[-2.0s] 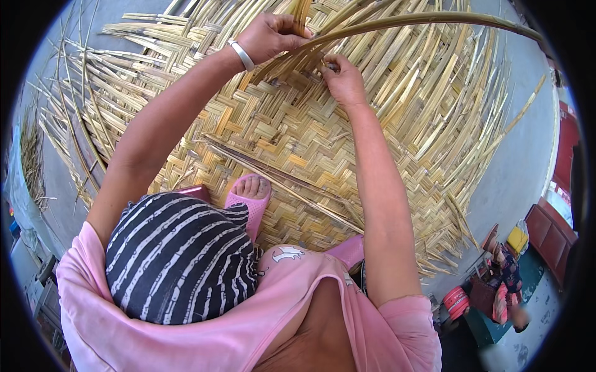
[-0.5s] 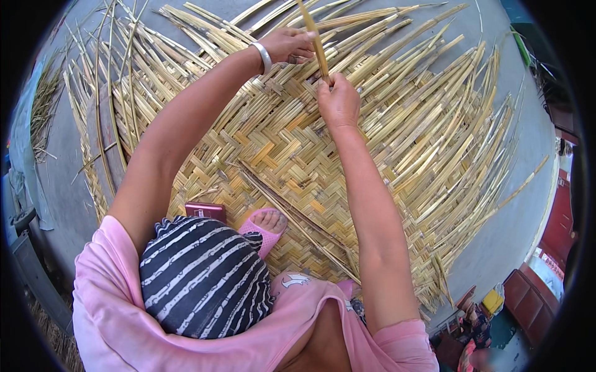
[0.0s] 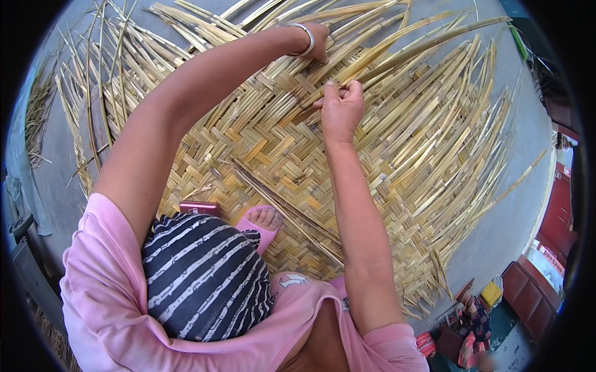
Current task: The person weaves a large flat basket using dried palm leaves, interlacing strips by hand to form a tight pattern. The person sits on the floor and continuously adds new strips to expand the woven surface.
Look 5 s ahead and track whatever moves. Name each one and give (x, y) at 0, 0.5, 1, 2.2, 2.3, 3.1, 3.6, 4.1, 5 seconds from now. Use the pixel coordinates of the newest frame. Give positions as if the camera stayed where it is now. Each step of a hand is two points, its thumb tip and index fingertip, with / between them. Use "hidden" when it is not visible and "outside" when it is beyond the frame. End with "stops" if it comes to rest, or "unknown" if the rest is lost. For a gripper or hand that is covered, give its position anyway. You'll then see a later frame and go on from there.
flat dried palm strip: (363, 61) (342, 50) (276, 19) (252, 36) (251, 35) (266, 20) (333, 32) (285, 45) (242, 15)
left hand: (326, 62)/(316, 47) (323, 61)/(322, 56) (298, 40)/(303, 37) (277, 46)/(272, 46) (275, 45)/(270, 46) outside (290, 34)/(284, 26) (287, 32)/(287, 29) (255, 23)/(257, 18)
right hand: (330, 82)/(335, 87) (319, 74)/(325, 72) (314, 75)/(315, 68) (310, 78)/(317, 76) (309, 79)/(317, 75) (278, 52)/(283, 53) (294, 49)/(295, 57) (286, 49)/(292, 46) (282, 75)/(284, 62)

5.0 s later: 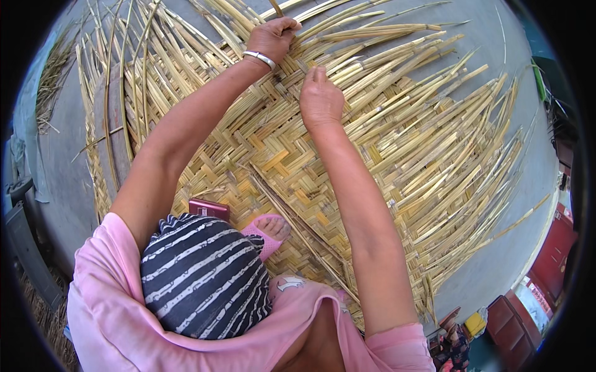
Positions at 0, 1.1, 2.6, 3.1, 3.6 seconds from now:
long dried palm strip: hidden (146, 174) (245, 198) (295, 176) (306, 184)
left hand: (294, 30)/(296, 25) (158, 192)/(156, 193) (305, 219)/(307, 204) (224, 177)/(223, 164) (280, 188)/(281, 182)
right hand: (313, 87)/(316, 75) (302, 194)/(304, 174) (403, 188)/(369, 167) (416, 174)/(406, 163) (334, 180)/(329, 179)

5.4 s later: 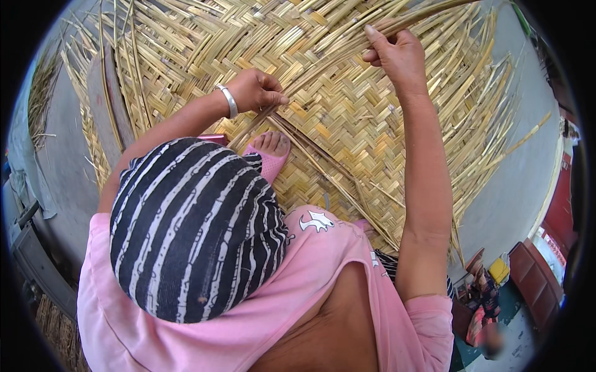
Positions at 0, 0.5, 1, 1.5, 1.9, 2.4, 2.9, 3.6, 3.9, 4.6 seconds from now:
long dried palm strip: (333, 59) (372, 72) (379, 77) (385, 81) (386, 74) (381, 76) (375, 84) (366, 89) (370, 97) (363, 101)
left hand: (287, 99)/(279, 101) (280, 92)/(274, 95) (320, 98)/(317, 95) (336, 102)/(331, 107) (348, 95)/(340, 102) (329, 111)/(323, 107) (319, 125)/(313, 120) (320, 131)/(316, 129) (312, 140)/(308, 134) (318, 135)/(315, 130)
right hand: (368, 30)/(370, 36) (419, 66)/(416, 67) (387, 70)/(386, 73) (356, 86)/(352, 81) (360, 78)/(355, 74) (351, 92)/(346, 98) (351, 90)/(346, 100) (339, 103)/(337, 103) (348, 101)/(345, 102) (327, 117)/(324, 121)

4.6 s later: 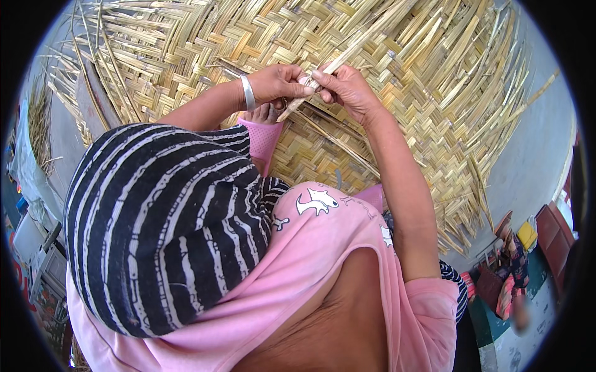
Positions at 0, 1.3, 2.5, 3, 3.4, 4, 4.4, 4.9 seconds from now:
long dried palm strip: (354, 48) (365, 37) (342, 56) (353, 50) (357, 52) (366, 46) (302, 39) outside
left hand: (309, 93)/(305, 89) (260, 110)/(253, 114) (283, 75)/(276, 82) (267, 68)/(259, 77) (250, 67)/(242, 76) (243, 48)/(234, 54) (249, 40)/(243, 41) outside
right hand: (315, 73)/(314, 78) (369, 22)/(360, 22) (367, 42)/(368, 43) (410, 44)/(410, 43) (436, 53)/(436, 53) (471, 79)/(468, 78) (441, 76)/(428, 87) (364, 42)/(365, 34)

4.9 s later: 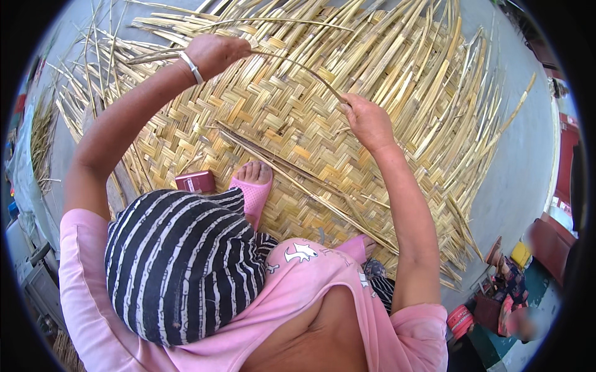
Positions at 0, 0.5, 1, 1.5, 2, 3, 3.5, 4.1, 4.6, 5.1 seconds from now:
long dried palm strip: (256, 52) (389, 113) (398, 99) (400, 98) (402, 102) (402, 95) (406, 79) (360, 51) (322, 44) (258, 9)
left hand: (246, 54)/(242, 49) (344, 65)/(345, 50) (346, 63)/(337, 57) (348, 64)/(349, 65) (367, 73)/(358, 66) (389, 60)/(389, 68) (401, 72)/(402, 73) (362, 40)/(364, 37) (338, 48)/(342, 44) (279, 12)/(280, 8)
right hand: (342, 107)/(343, 99) (387, 113)/(385, 113) (399, 92)/(396, 91) (399, 94)/(397, 93) (402, 97)/(400, 97) (395, 98)/(393, 90) (390, 101)/(389, 88) (392, 97)/(390, 95) (387, 108)/(391, 115) (386, 105)/(390, 114)

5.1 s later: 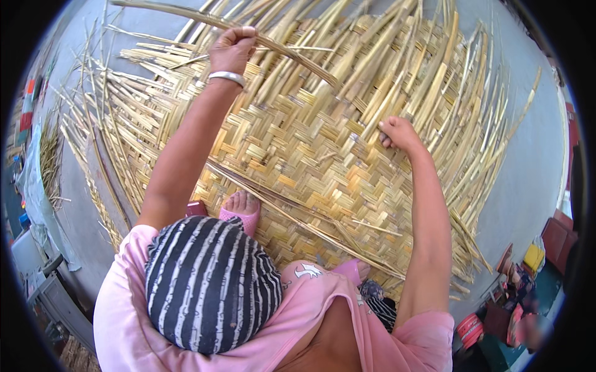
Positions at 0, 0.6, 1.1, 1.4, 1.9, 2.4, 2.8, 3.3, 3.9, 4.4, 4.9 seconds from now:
long dried palm strip: (237, 31) (227, 37) (264, 50) (268, 56) (260, 73) (238, 61) (238, 61) (248, 62) (296, 43) (363, 55) (354, 61)
thin dried palm sliver: (261, 48) (261, 48) (261, 48) (261, 48) (261, 48) (261, 48) (261, 48) (275, 22) (363, 22) (422, 35) hidden
left hand: (253, 35)/(253, 31) (236, 38)/(234, 33) (283, 47)/(281, 39) (329, 81)/(314, 73) (318, 95)/(305, 88) (341, 134)/(350, 115) (288, 95)/(293, 83) (262, 17)/(271, 16) (266, 79)/(269, 73) (325, 65)/(308, 61) (333, 70)/(325, 74)
right hand: (379, 123)/(383, 133) (385, 123)/(387, 132) (382, 124)/(385, 130) (377, 122)/(383, 134) (372, 134)/(379, 142) (378, 135)/(381, 137) (387, 140)/(399, 136) (317, 103)/(318, 89) (315, 89)/(326, 90) (330, 87)/(338, 94) (330, 86)/(338, 89)

